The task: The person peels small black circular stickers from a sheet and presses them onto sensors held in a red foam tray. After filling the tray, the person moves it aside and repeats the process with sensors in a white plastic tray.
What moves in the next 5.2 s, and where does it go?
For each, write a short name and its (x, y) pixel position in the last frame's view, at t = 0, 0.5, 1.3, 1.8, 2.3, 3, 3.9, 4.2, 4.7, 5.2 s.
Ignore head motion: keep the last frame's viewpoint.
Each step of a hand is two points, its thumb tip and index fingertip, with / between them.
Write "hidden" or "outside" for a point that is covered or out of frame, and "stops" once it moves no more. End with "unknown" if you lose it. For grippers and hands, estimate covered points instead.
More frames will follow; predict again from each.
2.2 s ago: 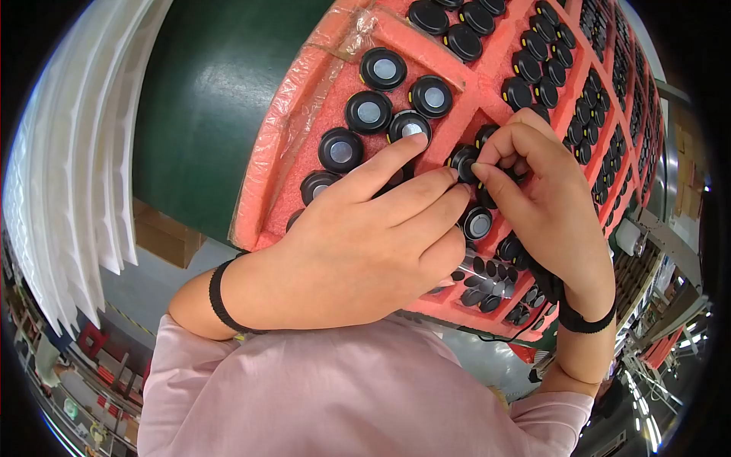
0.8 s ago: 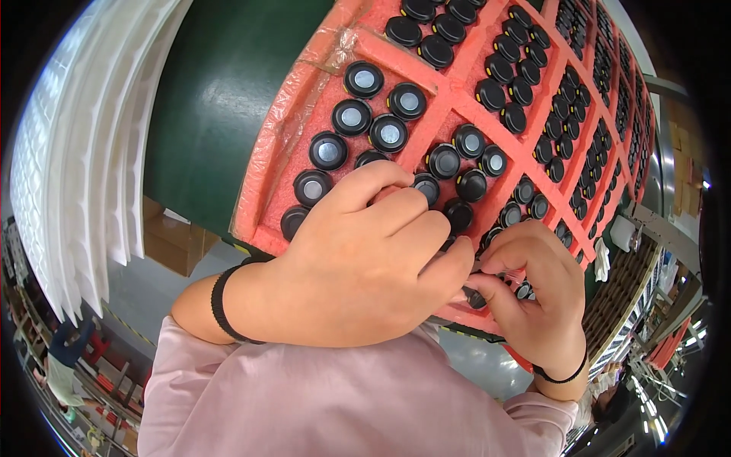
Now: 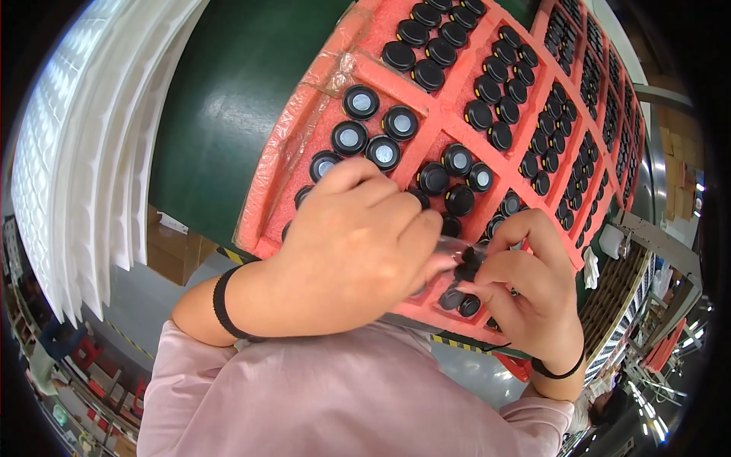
clear sheet of black stickers: (459, 272) (465, 287) (469, 283) (471, 281) (474, 272) (465, 278) stops
small black round sticker: (464, 281) (461, 168) (457, 169) (451, 162) stops
small black round sticker: hidden hidden hidden hidden hidden (475, 263) (477, 185) stops
left hand: (427, 268)/(426, 230) (432, 265)/(431, 242) (433, 265)/(426, 244) (436, 262)/(429, 240) (432, 250)/(431, 237) (444, 270)/(441, 244) (432, 262)/(429, 248) unknown
right hand: (474, 282)/(485, 272) (472, 176)/(477, 171) (467, 177)/(472, 174) (477, 170)/(487, 171) (470, 280)/(489, 256) (465, 277)/(492, 262) (485, 194)/(490, 190) (483, 193)/(488, 190) (481, 190)/(485, 187) (480, 186)/(488, 183)

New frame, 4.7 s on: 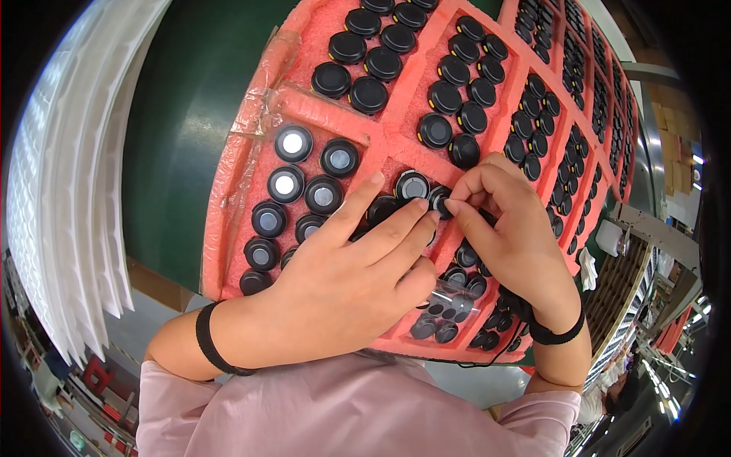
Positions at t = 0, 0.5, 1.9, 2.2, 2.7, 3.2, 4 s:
clear sheet of black stickers: (445, 311) (445, 309) (344, 337) (335, 333) (338, 335) (350, 351) (357, 352)
small black round sticker: hidden hidden hidden hidden (326, 345) (315, 262) (311, 255)
left hand: (406, 283)/(400, 273) (407, 284)/(402, 272) (319, 347)/(315, 325) (314, 340)/(315, 321) (317, 333)/(313, 311) (320, 336)/(308, 315) (318, 328)/(304, 324)
right hand: (458, 207)/(462, 203) (457, 201)/(465, 199) (343, 344)/(354, 335) (342, 339)/(353, 328) (352, 339)/(361, 327) (353, 249)/(353, 242) (347, 237)/(346, 232)

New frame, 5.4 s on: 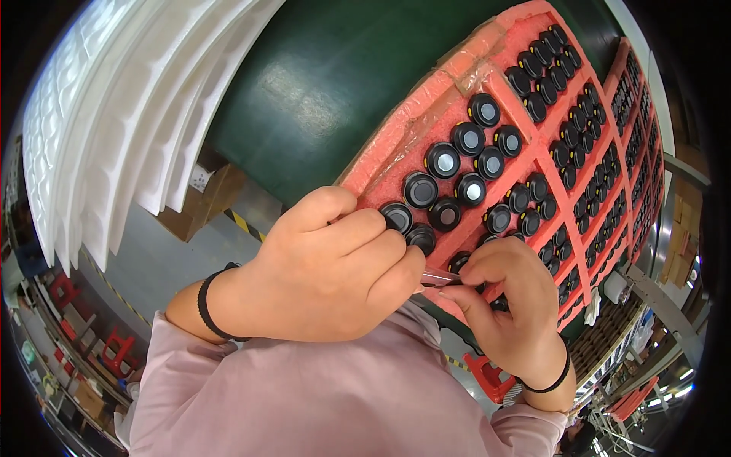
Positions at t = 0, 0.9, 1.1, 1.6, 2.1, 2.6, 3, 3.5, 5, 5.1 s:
clear sheet of black stickers: (440, 280) (443, 320) (441, 320) (443, 320) (440, 312) (433, 293) (442, 298) (453, 296) (460, 276) (461, 273)
small black round sticker: (450, 284) (450, 218) (449, 217) (449, 217) (445, 212) stops
small black round sticker: hidden hidden hidden hidden hidden hidden (440, 301) (441, 295) (463, 172) (455, 168)
left hand: (403, 284)/(400, 256) (416, 303)/(405, 275) (410, 299)/(402, 277) (411, 297)/(405, 276) (412, 304)/(411, 273) (413, 309)/(412, 263) (430, 319)/(427, 280) (434, 311)/(424, 275) (412, 262)/(404, 250) (414, 253)/(407, 245)
right hand: (446, 292)/(469, 282) (468, 227)/(473, 219) (467, 225)/(473, 217) (467, 221)/(473, 212) (461, 293)/(466, 275) (465, 327)/(482, 296) (447, 307)/(461, 289) (450, 299)/(462, 288) (475, 184)/(484, 174) (472, 175)/(479, 170)

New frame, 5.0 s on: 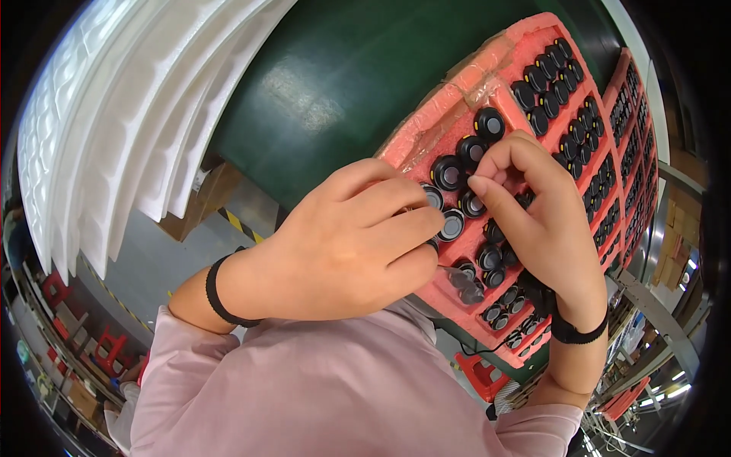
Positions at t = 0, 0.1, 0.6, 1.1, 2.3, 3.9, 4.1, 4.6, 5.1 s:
clear sheet of black stickers: (459, 281) (460, 278) (461, 277) hidden (449, 295) (450, 288) (448, 281) (465, 285) (469, 291)
small black round sticker: (467, 181) (459, 176) (454, 178) (452, 177) (444, 172) stops
small black round sticker: hidden hidden hidden hidden (459, 297) (457, 298) (474, 292) (475, 204) (473, 204)
left hand: (412, 267)/(405, 255) (414, 258)/(408, 250) (412, 251)/(400, 253) unknown
right hand: (476, 191)/(485, 182) (473, 182)/(480, 177) (470, 183)/(478, 179) (470, 181)/(480, 179) (458, 305)/(475, 290) (455, 299)/(470, 286) (473, 284)/(494, 274) (489, 214)/(498, 207) (487, 213)/(497, 207)

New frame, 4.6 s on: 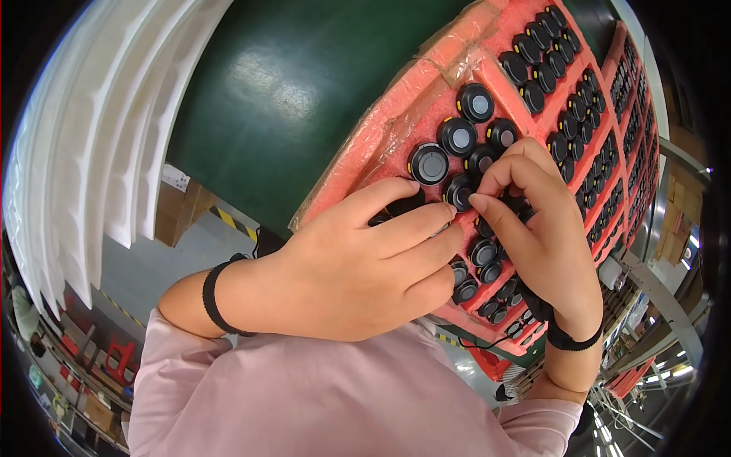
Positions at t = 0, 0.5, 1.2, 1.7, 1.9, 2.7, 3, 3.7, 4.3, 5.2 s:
clear sheet of black stickers: (459, 283) (464, 289) (461, 295) (435, 297) (461, 294) (469, 286) (466, 281) (461, 280) (464, 275) hidden
small black round sticker: hidden hidden hidden hidden hidden (471, 288) (467, 283) (462, 280) (473, 149) (464, 154)
left hand: (426, 288)/(417, 271) (429, 279)/(408, 272) (424, 280)/(411, 267) (439, 325)/(453, 272) (437, 313)/(450, 271) (435, 290)/(439, 265) (439, 292)/(442, 258) (437, 282)/(424, 258) (429, 245)/(428, 230) unknown
right hand: (484, 204)/(493, 197) (481, 203)/(492, 196) (484, 228)/(500, 218) (466, 302)/(477, 300) (472, 309)/(489, 301) (477, 290)/(492, 279) (478, 287)/(488, 276) (471, 283)/(487, 268) (488, 157)/(496, 155) (483, 158)/(494, 156)

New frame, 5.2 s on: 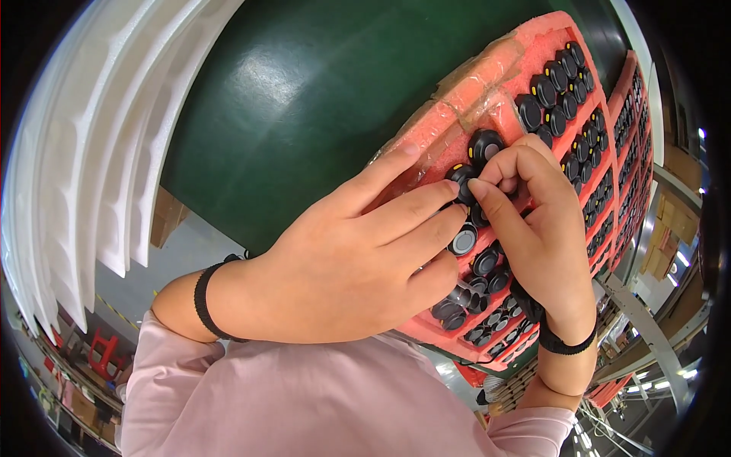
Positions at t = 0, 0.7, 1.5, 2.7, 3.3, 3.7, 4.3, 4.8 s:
clear sheet of black stickers: hidden (461, 308) (478, 306) (474, 314) (468, 309) (467, 310) (466, 311) (476, 294)
small black round sticker: (467, 186) (454, 177) stops
small black round sticker: hidden hidden (482, 308) (504, 259) (483, 210) (480, 207) stops
right hand: (483, 187)/(494, 186) (461, 325)/(476, 296) (472, 311)/(490, 298) (500, 256)/(516, 249) (493, 213)/(501, 210) unknown

